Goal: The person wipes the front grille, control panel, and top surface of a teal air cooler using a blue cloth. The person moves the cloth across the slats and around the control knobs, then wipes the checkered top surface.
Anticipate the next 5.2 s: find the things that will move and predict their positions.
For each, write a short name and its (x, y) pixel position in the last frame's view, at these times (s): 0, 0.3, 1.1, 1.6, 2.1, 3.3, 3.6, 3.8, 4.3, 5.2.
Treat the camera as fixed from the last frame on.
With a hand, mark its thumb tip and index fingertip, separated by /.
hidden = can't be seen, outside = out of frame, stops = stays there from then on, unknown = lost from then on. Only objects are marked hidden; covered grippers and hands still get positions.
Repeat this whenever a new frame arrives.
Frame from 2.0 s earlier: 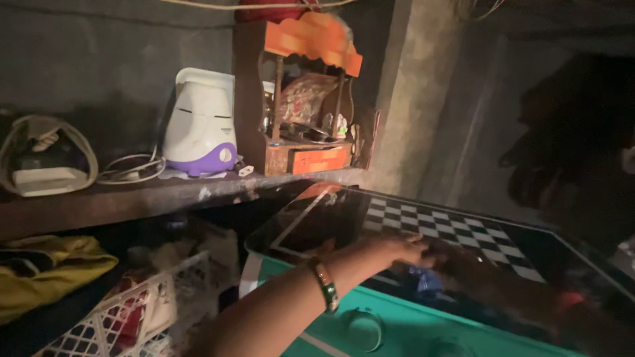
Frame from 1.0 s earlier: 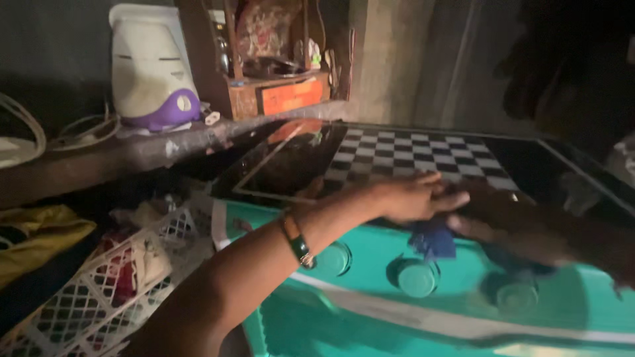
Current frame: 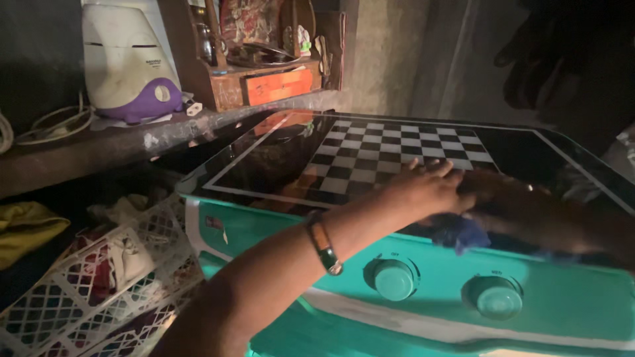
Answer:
blue cloth: (464, 226) (460, 221) (505, 265) (550, 252) (568, 218) (568, 266) (543, 247) (522, 233) (467, 229) (387, 292)
left hand: (448, 213)/(481, 196) (466, 209)/(496, 186) (520, 222)/(507, 185) (578, 189)/(532, 188) (559, 178)/(528, 187) (625, 214)/(567, 209) (587, 210)/(549, 207) (546, 215)/(520, 209) (463, 204)/(449, 203) (355, 329)/(382, 319)
right hand: (460, 216)/(458, 204) (465, 209)/(468, 175) (519, 252)/(504, 238) (554, 234)/(537, 215) (562, 213)/(546, 189) (586, 213)/(579, 207) (565, 208)/(558, 195) (561, 216)/(553, 201) (477, 197)/(479, 180) (393, 328)/(396, 303)

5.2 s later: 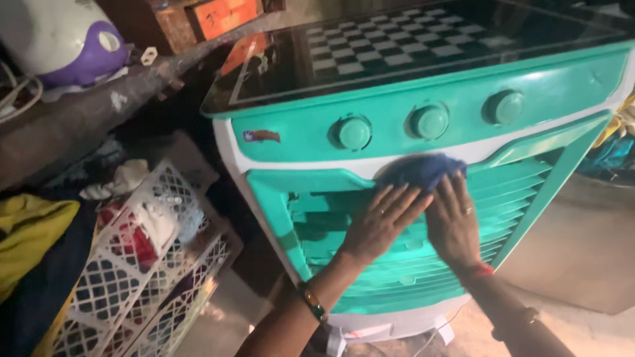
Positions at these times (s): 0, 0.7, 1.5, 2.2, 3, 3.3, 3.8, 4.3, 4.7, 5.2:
blue cloth: (421, 175) (351, 183) (336, 164) (406, 184) (414, 188) (461, 190) (410, 190) (425, 178) (430, 178) (368, 189)
left hand: (405, 214)/(429, 192) (333, 196)/(341, 187) (318, 154)/(326, 141) (398, 189)/(404, 173) (397, 191)/(408, 168) (449, 186)/(461, 165) (394, 195)/(410, 177) (400, 200)/(417, 178) (410, 184)/(420, 165) (347, 195)/(360, 176)
right hand: (431, 205)/(430, 182) (381, 201)/(376, 184) (357, 186)/(350, 170) (415, 185)/(421, 164) (428, 178)/(419, 162) (469, 175)/(471, 151) (420, 192)/(417, 167) (424, 187)/(441, 157) (446, 175)/(444, 147) (385, 193)/(382, 163)

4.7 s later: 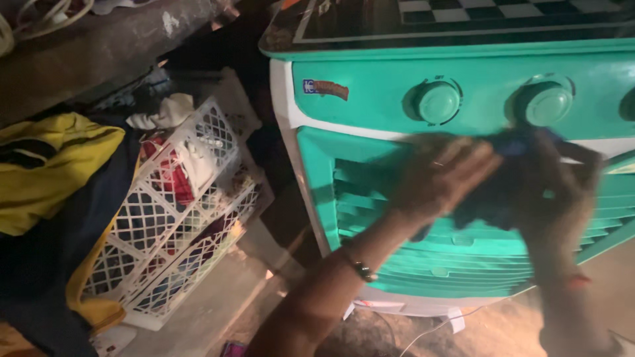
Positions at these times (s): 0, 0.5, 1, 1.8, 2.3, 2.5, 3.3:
blue cloth: (504, 174) (425, 173) (368, 157) (406, 196) (496, 195) (448, 193) (472, 193)
left hand: (475, 176)/(496, 156) (398, 175)/(419, 157) (380, 181)/(358, 151) (377, 214)/(388, 200) (450, 220)/(459, 190) (436, 220)/(429, 183) (461, 203)/(448, 181)
right hand: (525, 174)/(533, 141) (444, 181)/(451, 146) (383, 183)/(375, 142) (414, 217)/(414, 189) (502, 200)/(508, 188) (452, 214)/(457, 189) (499, 214)/(496, 184)

